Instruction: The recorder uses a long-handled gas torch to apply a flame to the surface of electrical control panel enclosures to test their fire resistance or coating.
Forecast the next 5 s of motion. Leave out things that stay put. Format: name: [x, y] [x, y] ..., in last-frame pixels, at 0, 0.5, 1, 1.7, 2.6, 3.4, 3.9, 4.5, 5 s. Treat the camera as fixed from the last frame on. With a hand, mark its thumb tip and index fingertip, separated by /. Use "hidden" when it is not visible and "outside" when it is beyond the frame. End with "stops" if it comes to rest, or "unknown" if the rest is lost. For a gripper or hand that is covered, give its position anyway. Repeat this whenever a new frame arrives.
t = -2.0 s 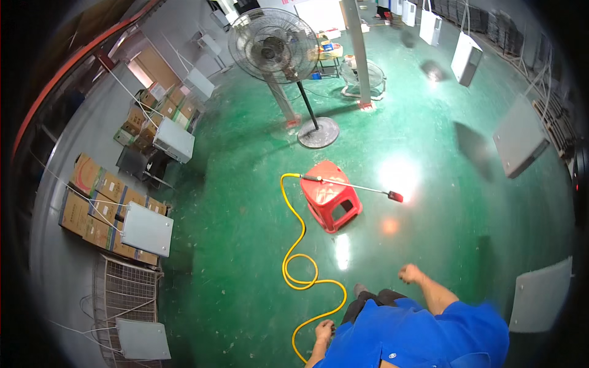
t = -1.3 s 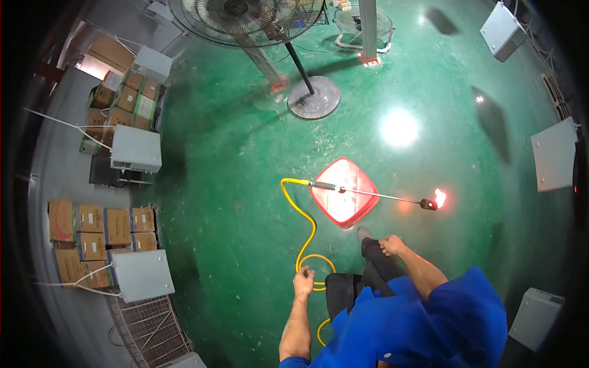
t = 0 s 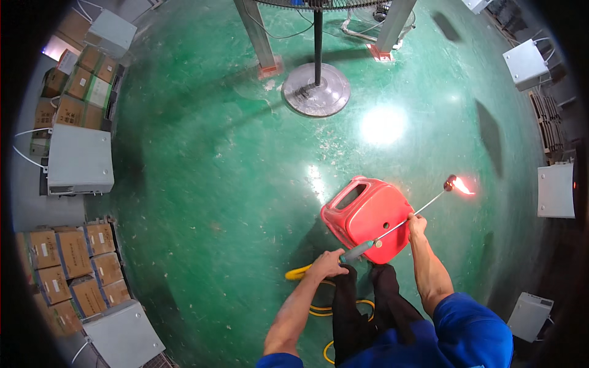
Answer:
long-handled gas torch with yellow hose: [394, 229] [331, 215] [249, 235] [218, 300] outside [257, 318] [278, 264] [311, 253] [322, 288]
left hand: [347, 271]/[342, 255] [332, 286]/[323, 279] [301, 281]/[299, 286] [280, 300]/[279, 304] [279, 336]/[287, 338] [247, 320]/[249, 313] [275, 267]/[263, 277] [294, 252]/[297, 244] [302, 237]/[307, 234]
right hand: [407, 214]/[408, 215] [327, 198]/[328, 192] [332, 224]/[329, 205] [342, 209]/[342, 206] [319, 222]/[298, 208] [301, 239]/[273, 227] [298, 232]/[268, 219] [310, 242]/[301, 239] [312, 227]/[304, 230]

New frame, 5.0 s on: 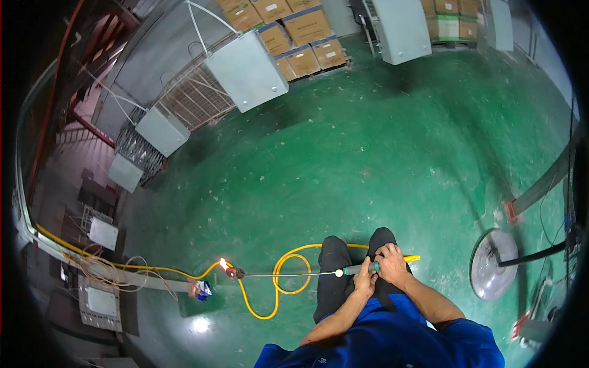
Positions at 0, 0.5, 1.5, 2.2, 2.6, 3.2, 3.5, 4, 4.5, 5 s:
long-handled gas torch with yellow hose: [315, 274] [315, 266] [353, 260] [350, 259] [325, 262] [310, 267] [310, 265] [313, 263] [324, 265] [343, 259]
left hand: [367, 258]/[369, 262] [372, 254]/[375, 261] [376, 278]/[370, 275] [372, 278]/[366, 281] [312, 308]/[309, 313] [332, 260]/[327, 259] [344, 261]/[335, 258] [356, 263]/[345, 256] [344, 266]/[334, 259] [347, 259]/[336, 254]
right hand: [377, 267]/[376, 260] [379, 269]/[380, 259] [360, 259]/[363, 255] [359, 260]/[361, 255] [368, 265]/[371, 262] [370, 269]/[372, 259] [371, 269]/[374, 259] [376, 267]/[378, 257] [367, 270]/[370, 261] [367, 266]/[368, 255]

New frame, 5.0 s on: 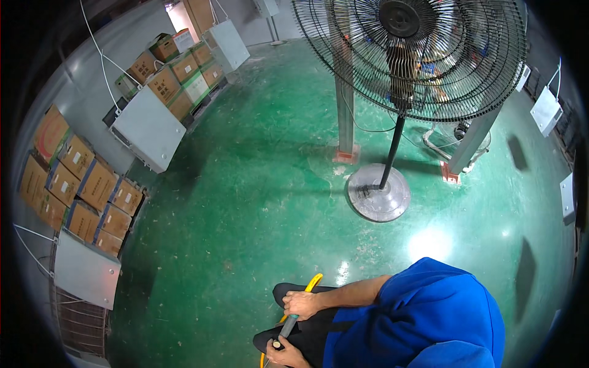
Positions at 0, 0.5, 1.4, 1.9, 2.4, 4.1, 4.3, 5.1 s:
long-handled gas torch with yellow hose: [281, 338] [285, 338] outside outside outside outside stops
left hand: [280, 336]/[271, 342] [285, 336]/[275, 343] [298, 337]/[285, 342] [301, 335]/[290, 342] [299, 335]/[289, 341] [297, 335]/[288, 340] [297, 335]/[288, 340] [269, 328]/[263, 330]

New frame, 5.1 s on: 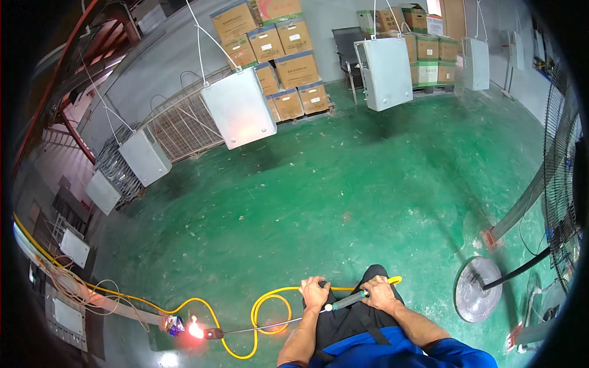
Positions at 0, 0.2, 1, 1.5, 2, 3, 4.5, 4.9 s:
long-handled gas torch with yellow hose: [296, 319] [299, 319] [322, 310] [319, 308] [298, 311] [298, 313] hidden [294, 312]
left hand: [329, 283]/[323, 279] [325, 284]/[320, 281] [321, 293]/[314, 286] [325, 288]/[315, 280] [327, 283]/[317, 280] stops

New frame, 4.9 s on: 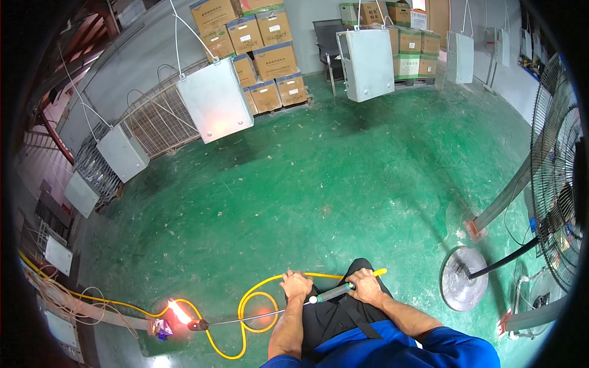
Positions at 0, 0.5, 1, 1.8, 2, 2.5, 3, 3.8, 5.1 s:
long-handled gas torch with yellow hose: [281, 311] [281, 312] [280, 312] [308, 299] stops

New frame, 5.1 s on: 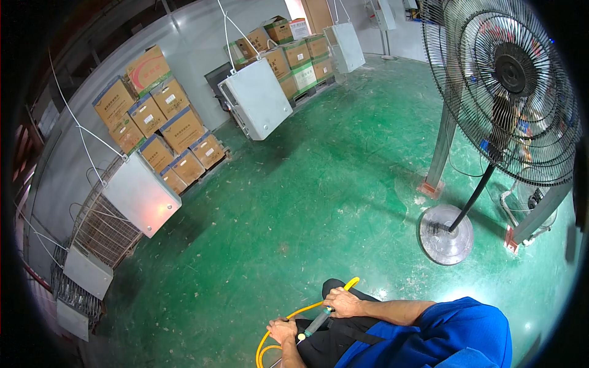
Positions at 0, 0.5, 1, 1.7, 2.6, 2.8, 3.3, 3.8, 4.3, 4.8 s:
long-handled gas torch with yellow hose: [302, 337] [302, 337] [301, 337] [301, 337] [302, 336] [301, 337] [299, 339] [298, 338] [284, 348] [261, 354]
right hand: [332, 316]/[326, 306] [332, 316]/[326, 306] [332, 316]/[325, 306] [332, 316]/[325, 306] [332, 316]/[325, 305] [332, 316]/[325, 306] [331, 317]/[325, 307] [329, 317]/[325, 309] [326, 317]/[321, 308] [324, 308]/[320, 297]

